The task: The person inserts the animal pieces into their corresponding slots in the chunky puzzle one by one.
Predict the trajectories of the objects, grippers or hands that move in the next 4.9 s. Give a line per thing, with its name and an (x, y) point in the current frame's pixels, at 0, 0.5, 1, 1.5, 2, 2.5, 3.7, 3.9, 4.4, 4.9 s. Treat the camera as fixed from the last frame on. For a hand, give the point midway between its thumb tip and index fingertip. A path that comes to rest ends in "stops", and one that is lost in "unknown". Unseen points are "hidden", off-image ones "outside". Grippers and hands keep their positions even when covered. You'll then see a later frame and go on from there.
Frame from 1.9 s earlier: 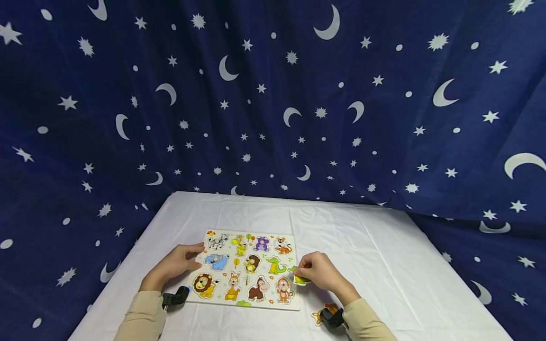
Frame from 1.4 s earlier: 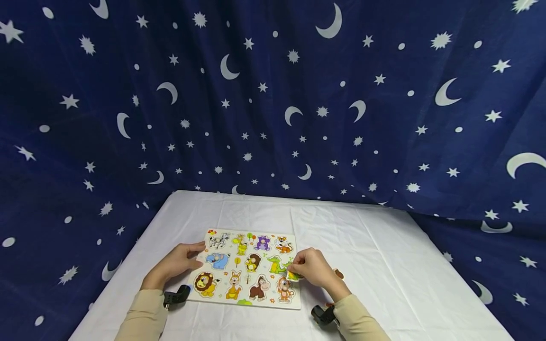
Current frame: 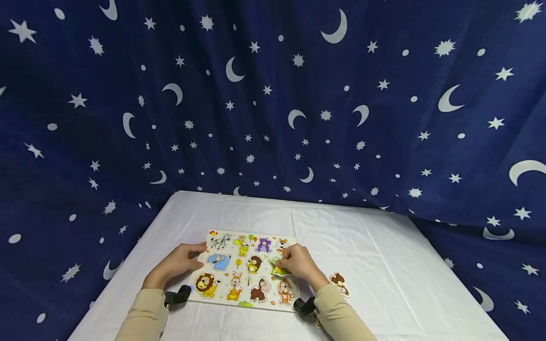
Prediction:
right hand: (286, 269) (284, 268) (281, 269) (281, 269) (281, 269) (283, 271) (307, 279) (314, 279) (331, 284) (346, 283)

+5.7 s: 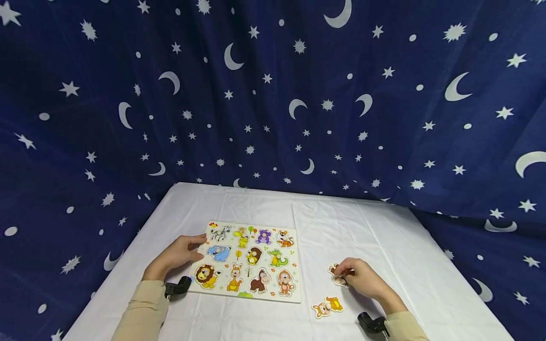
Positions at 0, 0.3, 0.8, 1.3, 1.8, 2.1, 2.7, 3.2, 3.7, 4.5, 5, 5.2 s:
right hand: (349, 282) (346, 287) (346, 285) (346, 284) (345, 284) (344, 283) (342, 282) (340, 281) (337, 279) (332, 279) stops

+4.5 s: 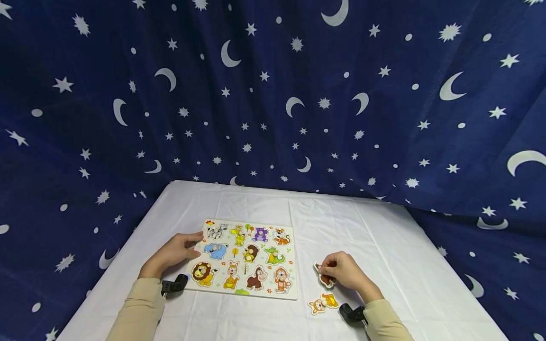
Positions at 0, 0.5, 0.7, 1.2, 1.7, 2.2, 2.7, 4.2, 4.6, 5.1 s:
brown gorilla puzzle piece: (325, 276) (325, 276) (324, 276) (319, 277) (312, 277) (302, 278) (291, 277) (266, 278) (261, 279) (257, 281)
right hand: (328, 276) (327, 276) (328, 275) (326, 275) (319, 277) (309, 277) (297, 276) (271, 275) (267, 276) (263, 280)

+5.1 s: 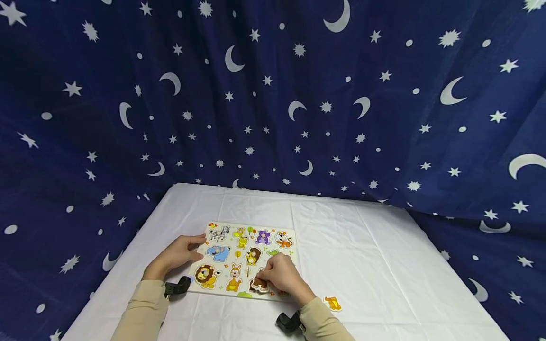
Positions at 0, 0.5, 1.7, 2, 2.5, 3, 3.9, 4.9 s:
right hand: (266, 282) (264, 282) (263, 281) (262, 283) (262, 285) (263, 287) (288, 282) (329, 302)

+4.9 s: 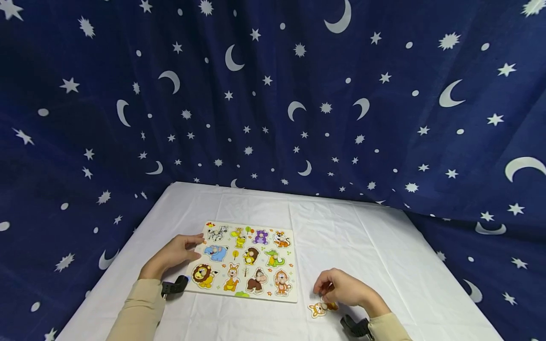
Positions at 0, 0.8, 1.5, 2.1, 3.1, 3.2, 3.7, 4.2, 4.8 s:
orange kangaroo puzzle piece: (322, 308) (322, 308) (323, 307) (322, 308) (310, 308) (308, 307) (300, 306) (291, 300) (284, 296)
right hand: (327, 302) (331, 315) (332, 318) (329, 320) (315, 318) (313, 317) (301, 312) (292, 303) (285, 300)

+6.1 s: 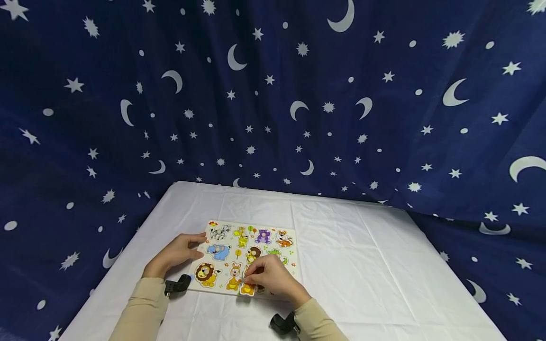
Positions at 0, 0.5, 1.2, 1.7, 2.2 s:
orange kangaroo puzzle piece: (248, 281) (239, 278) (235, 278) stops
right hand: (249, 284) (240, 280) (236, 280) stops

